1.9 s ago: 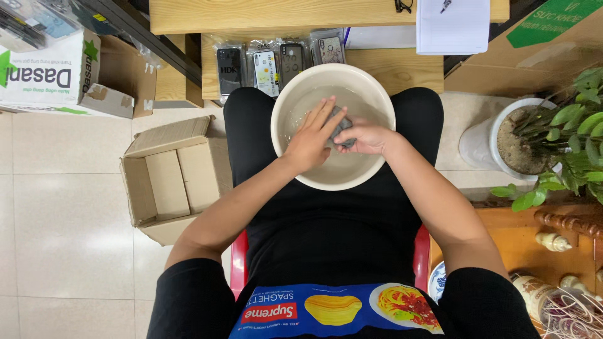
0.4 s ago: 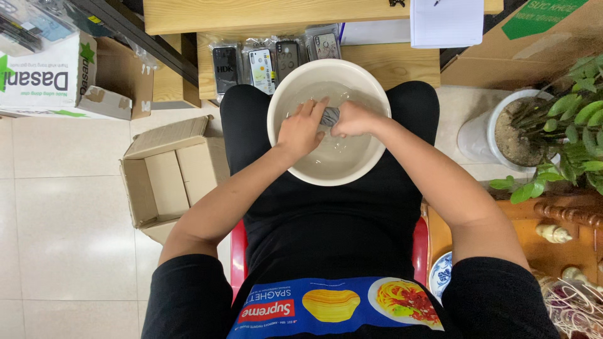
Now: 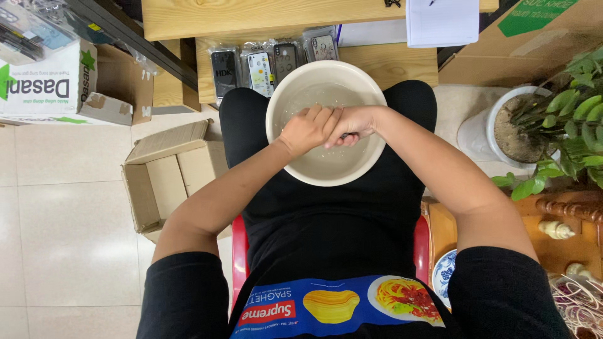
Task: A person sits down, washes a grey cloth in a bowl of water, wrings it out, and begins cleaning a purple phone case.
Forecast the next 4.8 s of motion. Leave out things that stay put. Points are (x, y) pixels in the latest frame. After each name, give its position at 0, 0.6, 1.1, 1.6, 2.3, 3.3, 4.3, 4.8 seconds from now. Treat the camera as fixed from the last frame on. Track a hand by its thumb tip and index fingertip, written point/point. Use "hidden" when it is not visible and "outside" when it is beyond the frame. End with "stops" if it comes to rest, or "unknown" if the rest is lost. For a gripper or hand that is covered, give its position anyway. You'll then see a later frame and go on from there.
grey cloth: (343, 137) hidden hidden (327, 110) hidden hidden (323, 101) (326, 105)
left hand: (332, 123)/(333, 118) (315, 127)/(314, 128) (322, 132)/(319, 134) (324, 131)/(336, 109) (320, 122)/(319, 120) (309, 121)/(313, 122) (326, 123)/(324, 120) (332, 125)/(321, 111)
right hand: (327, 154)/(336, 144) (319, 134)/(327, 130) (330, 118)/(334, 124) (328, 137)/(339, 138) (316, 146)/(331, 134) (326, 95)/(327, 99) (326, 108)/(337, 107) (331, 121)/(323, 88)

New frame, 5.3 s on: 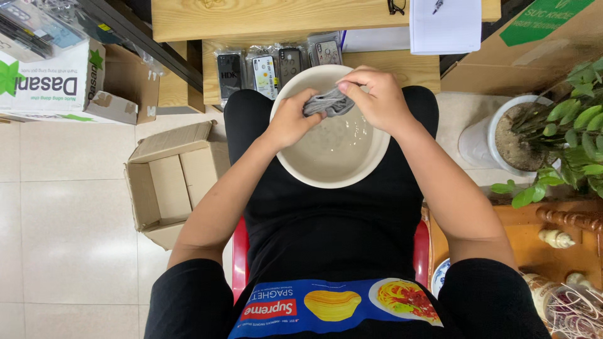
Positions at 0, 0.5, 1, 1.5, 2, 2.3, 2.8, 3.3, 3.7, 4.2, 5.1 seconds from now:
grey cloth: (329, 104) (348, 85) (347, 67) (353, 116) (317, 89) (342, 121) (310, 108) (281, 94) (210, 96) (172, 151) (236, 55)
white plastic bowl: (330, 126) (330, 126) (330, 126) (330, 126) (330, 126) (330, 126) (330, 126) (330, 126) (330, 126) (329, 130) (458, 68)
left hand: (323, 121)/(324, 103) (333, 124)/(336, 97) (355, 113)/(333, 70) (335, 105)/(358, 93) (298, 65)/(325, 61) (336, 113)/(350, 112) (315, 108)/(313, 91) (277, 84)/(258, 68) (230, 78)/(198, 60) (193, 138)/(158, 119) (205, 36)/(221, 17)
right hand: (343, 88)/(337, 90) (354, 32)/(357, 44) outside/(377, 12) (394, 5)/outside (317, 124)/(326, 86) (330, 123)/(328, 108) (301, 148)/(297, 86) (283, 155)/(276, 113) (332, 105)/(327, 87) (358, 99)/(372, 93) (513, 114)/(518, 104)

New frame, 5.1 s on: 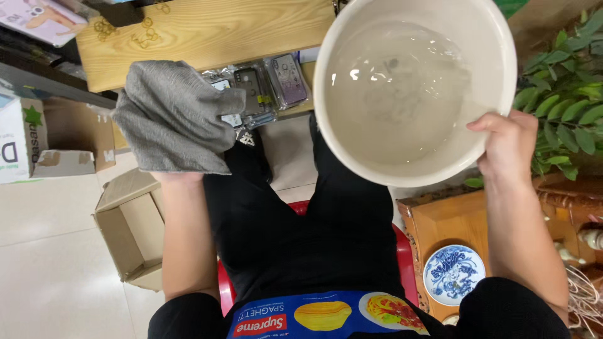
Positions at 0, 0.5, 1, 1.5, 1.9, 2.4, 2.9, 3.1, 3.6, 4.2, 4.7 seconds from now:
grey cloth: (175, 118) (231, 115) (233, 116) (230, 120) (233, 126) (252, 119) (271, 112) (246, 65) (254, 55) (290, 54) (267, 52)
white plastic bowl: (415, 87) (454, 134) (411, 154) (404, 137) (404, 133) (403, 128) stops
left hand: (134, 107)/(148, 82) (200, 105)/(220, 85) (213, 109)/(235, 94) (212, 117)/(237, 104) (212, 115)/(236, 102) (213, 111)/(239, 94) (229, 95)/(259, 75) (204, 59)/(238, 41) (207, 36)/(240, 39) (246, 55)/(249, 51) (212, 52)/(191, 49)
right hand: (474, 134)/(477, 123) (465, 184)/(474, 182) (411, 184)/(419, 187) (396, 162)/(400, 163) (401, 157)/(394, 158) (421, 143)/(420, 143) (280, 68)/(271, 102) (274, 24)/(265, 44) (295, 35)/(290, 51) (332, 15)/(322, 25) (321, 24)/(321, 30)

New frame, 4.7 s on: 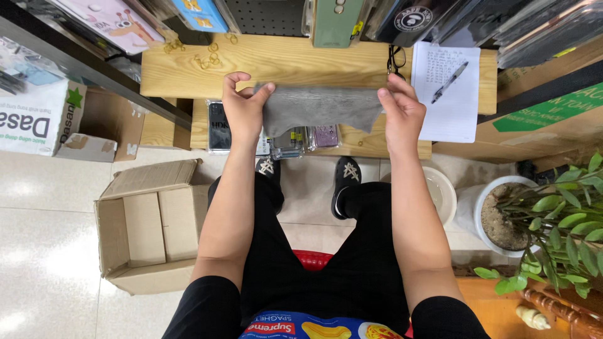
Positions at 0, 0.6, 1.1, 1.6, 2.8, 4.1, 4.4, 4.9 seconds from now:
grey cloth: (322, 106) (324, 97) (310, 83) (308, 73) (322, 95) (314, 104) (317, 94) (311, 78)
left hand: (270, 93)/(251, 85) (270, 89)/(266, 87) (273, 68)/(263, 55) (277, 111)/(278, 90) (267, 85)/(259, 57) (258, 93)/(260, 82) (263, 93)/(263, 83) (266, 57)/(263, 47)
right hand: (381, 95)/(379, 100) (383, 97)/(390, 98) (361, 70)/(363, 65) (339, 116)/(338, 98) (372, 97)/(379, 87) (378, 96)/(380, 86) (372, 95)/(377, 78) (364, 57)/(361, 45)

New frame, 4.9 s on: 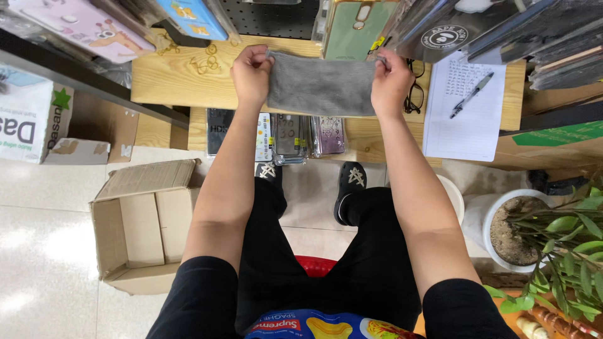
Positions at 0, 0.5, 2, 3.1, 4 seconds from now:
grey cloth: (321, 85) (320, 103) (325, 90) (317, 86) (318, 76)
left hand: (272, 59)/(269, 49) (259, 82)/(265, 70) (308, 98)/(283, 61) (272, 58)/(268, 59) (306, 88)/(281, 52)
right hand: (383, 63)/(381, 49) (387, 88)/(385, 80) (330, 108)/(343, 75) (372, 65)/(372, 67) (332, 101)/(350, 70)

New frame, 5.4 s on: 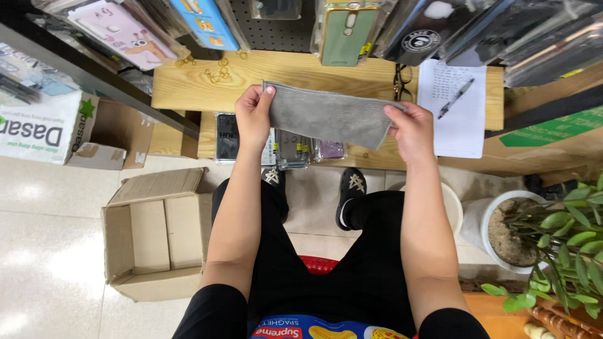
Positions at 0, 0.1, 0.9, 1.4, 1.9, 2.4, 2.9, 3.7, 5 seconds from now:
grey cloth: (329, 114) (328, 114) (332, 121) (335, 113) (334, 129) (326, 125) (329, 98) (327, 91) (334, 116)
left hand: (270, 92)/(272, 100) (268, 93)/(271, 101) (328, 124)/(330, 124) (333, 125)/(338, 120) (329, 125)/(330, 124) (304, 116)/(307, 117) (312, 77)/(303, 90) (322, 97)/(313, 69) (330, 117)/(338, 115)
right hand: (386, 112)/(389, 111) (385, 112)/(387, 109) (337, 127)/(340, 123) (334, 127)/(337, 118) (359, 132)/(354, 117) (358, 131)/(357, 126) (349, 79)/(351, 74) (326, 109)/(338, 80) (329, 134)/(334, 116)

